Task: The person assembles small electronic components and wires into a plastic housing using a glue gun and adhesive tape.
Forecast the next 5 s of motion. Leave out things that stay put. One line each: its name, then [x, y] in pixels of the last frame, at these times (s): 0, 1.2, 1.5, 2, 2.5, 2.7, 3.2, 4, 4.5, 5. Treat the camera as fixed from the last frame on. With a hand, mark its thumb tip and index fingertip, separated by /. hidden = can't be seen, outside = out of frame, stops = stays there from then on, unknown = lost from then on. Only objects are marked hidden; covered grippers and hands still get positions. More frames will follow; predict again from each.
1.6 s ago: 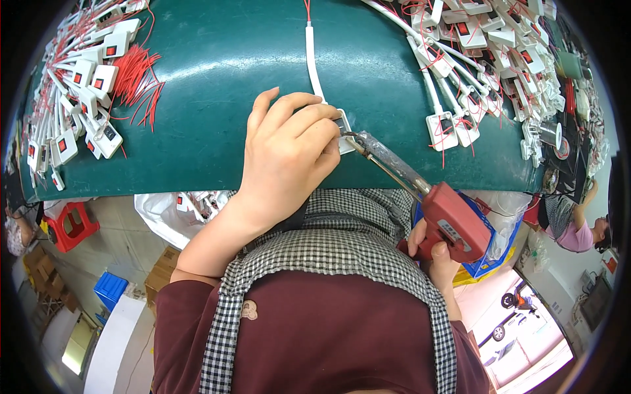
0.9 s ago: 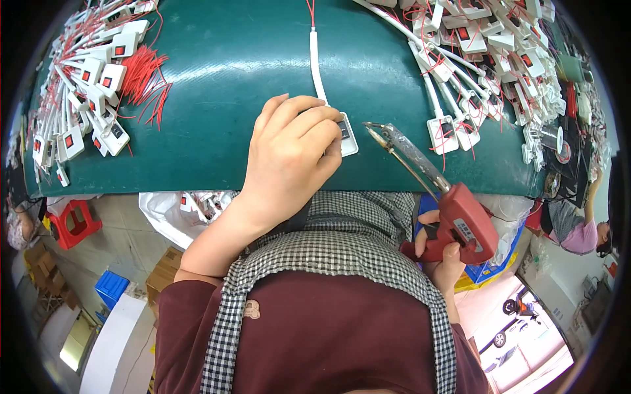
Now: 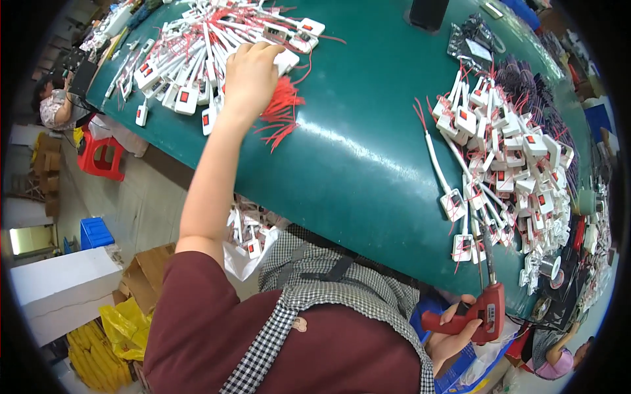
red soldering gun: [489, 307] [485, 313] [482, 315] [478, 314] [472, 318] [456, 315] [445, 308] [444, 306] [444, 306] [451, 308]
white switch housing with stem and red wires: hidden [389, 219] [386, 223] [382, 225] stops
left hand: [273, 64]/[282, 48] [372, 220]/[393, 213] [389, 219]/[401, 206] [393, 232]/[401, 222] [369, 216]/[372, 212] [374, 225]/[375, 223] stops
right hand: [481, 321]/[479, 296] [477, 327]/[478, 297] [475, 329]/[478, 299] [469, 329]/[472, 297] [462, 335]/[465, 300] [440, 335]/[443, 298] [430, 327]/[424, 299] [427, 323]/[424, 297] [428, 325]/[424, 297] [437, 327]/[435, 294]

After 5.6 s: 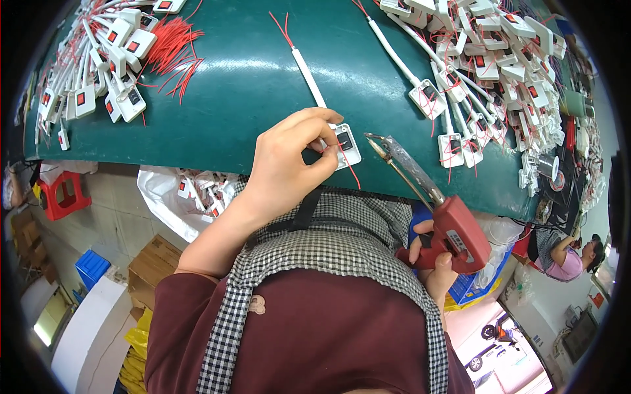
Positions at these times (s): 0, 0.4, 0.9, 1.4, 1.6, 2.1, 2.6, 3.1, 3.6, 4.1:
short red wire: hidden hidden hidden hidden hidden hidden [255, 47] [343, 149] [343, 151] hidden
left hand: [329, 147]/[329, 144] [329, 146]/[326, 142] [331, 147]/[328, 142] [336, 150]/[333, 143] [338, 153]/[331, 144] [199, 44]/[188, 47] [254, 53]/[249, 47] [333, 149]/[333, 147] [330, 150]/[331, 147] unknown
right hand: [447, 257]/[436, 211] [436, 258]/[419, 220] [435, 256]/[419, 215] [452, 250]/[444, 207] [455, 251]/[445, 206] [458, 251]/[447, 205] [455, 254]/[443, 209] [439, 260]/[426, 216] [433, 259]/[414, 231] [440, 259]/[427, 215]

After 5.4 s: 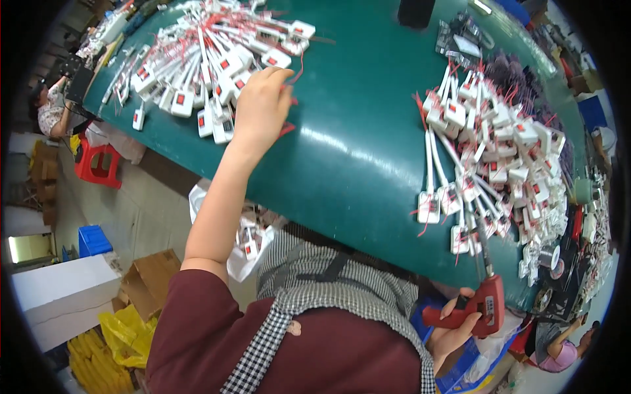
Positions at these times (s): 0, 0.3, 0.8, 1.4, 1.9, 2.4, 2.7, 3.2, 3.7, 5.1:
red soldering gun: [488, 302] [473, 298] [475, 299] [473, 307] [473, 314] [477, 318] [474, 321] [470, 316] [439, 246] [474, 286]
white switch housing with stem and red wires: [302, 31] [302, 31] [302, 31] [312, 23] [305, 22] [382, 237] [380, 237] [376, 230] [377, 229] [375, 217]
left hand: [287, 87]/[290, 74] [265, 59]/[278, 46] [274, 48]/[285, 36] [288, 30]/[290, 24] [286, 30]/[289, 25] [370, 218]/[371, 218] [348, 224]/[363, 219] [371, 237]/[379, 224] [366, 226]/[379, 221] [375, 216]/[377, 205]
right hand: [481, 316]/[481, 290] [461, 302]/[471, 286] [466, 306]/[472, 289] [460, 313]/[470, 295] [460, 321]/[469, 302] [468, 329]/[472, 302] [466, 333]/[470, 305] [459, 333]/[464, 298] [457, 263]/[426, 227] [477, 306]/[465, 265]

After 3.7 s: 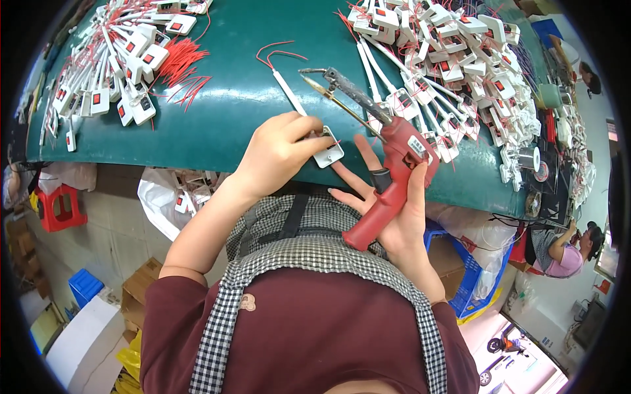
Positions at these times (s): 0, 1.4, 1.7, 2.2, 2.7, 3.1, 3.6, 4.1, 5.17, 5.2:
red soldering gun: [404, 150] [459, 188] [457, 198] [455, 206] [438, 205] [432, 201] [435, 201] [437, 200] [428, 203] [429, 204]
white switch housing with stem and red wires: [325, 147] [316, 132] [296, 138] [311, 141] stops
left hand: [313, 149]/[326, 139] [319, 134]/[318, 122] [305, 128]/[304, 123] [313, 140]/[309, 139] [307, 147]/[309, 141] stops
right hand: [432, 163]/[384, 134] [470, 210]/[442, 167] [463, 224]/[434, 183] [450, 236]/[432, 192] [435, 229]/[417, 195] [429, 224]/[411, 197] [433, 224]/[410, 200] [434, 223]/[418, 192] [422, 229]/[405, 200] [422, 230]/[405, 200]

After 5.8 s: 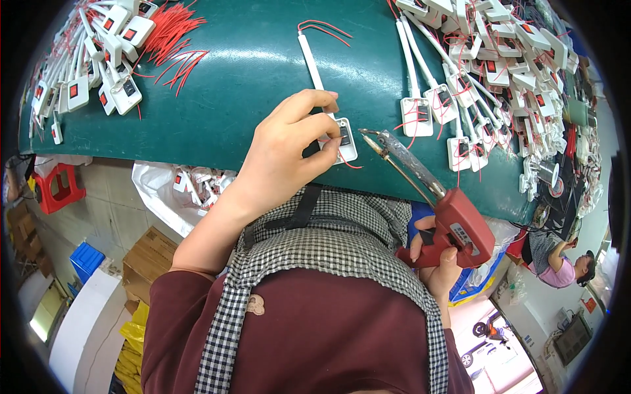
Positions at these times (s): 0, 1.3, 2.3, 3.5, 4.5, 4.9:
red soldering gun: [460, 224] [467, 222] [454, 226] [451, 228] [487, 220] [493, 221]
white switch housing with stem and red wires: [340, 141] [336, 143] [346, 139] [345, 140] [374, 127] [390, 117]
short red wire: hidden [291, 105] [346, 142] [347, 144] hidden hidden
left hand: [332, 143]/[328, 137] [277, 110]/[273, 99] [332, 142]/[335, 143] [333, 144]/[332, 147] [378, 150]/[363, 110] outside
right hand: [453, 254]/[435, 208] [462, 252]/[445, 206] [448, 257]/[430, 212] [443, 257]/[425, 216] [482, 239]/[474, 205] [483, 238]/[487, 205]

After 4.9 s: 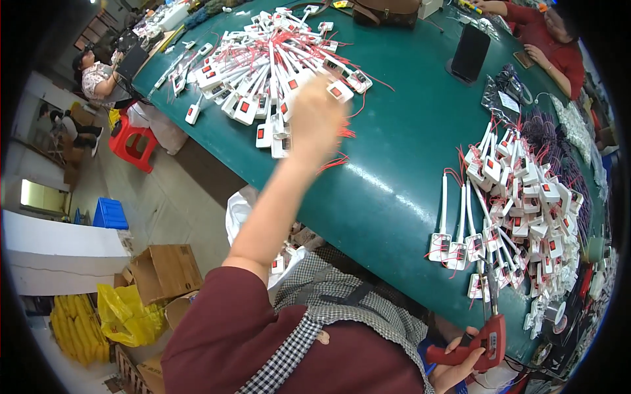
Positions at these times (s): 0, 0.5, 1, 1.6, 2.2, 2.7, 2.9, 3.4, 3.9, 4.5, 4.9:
red soldering gun: [491, 339] [487, 345] [486, 340] [469, 303] [457, 287] [459, 284] [462, 285] [481, 317] [458, 341] [453, 336] [451, 341]
white switch housing with stem and red wires: hidden [259, 55] [401, 260] [404, 264] [407, 266] [408, 267] [409, 267] [401, 261] stops
left hand: [345, 98]/[337, 83] [274, 62]/[259, 47] [407, 236]/[405, 212] [383, 270]/[406, 271] [387, 273]/[401, 271] [388, 266]/[398, 264] [392, 270]/[400, 268] [397, 266]/[399, 261] [394, 258]/[393, 254] [388, 257]/[392, 254] [387, 258]/[391, 256]
right hand: [480, 350]/[489, 329] [480, 354]/[482, 333] [477, 353]/[482, 326] [483, 315]/[462, 281] [472, 299]/[445, 267] [475, 296]/[444, 266] [478, 296]/[449, 264] [484, 335]/[468, 303] [442, 361]/[441, 329] [436, 355]/[435, 330] [433, 358]/[436, 328]

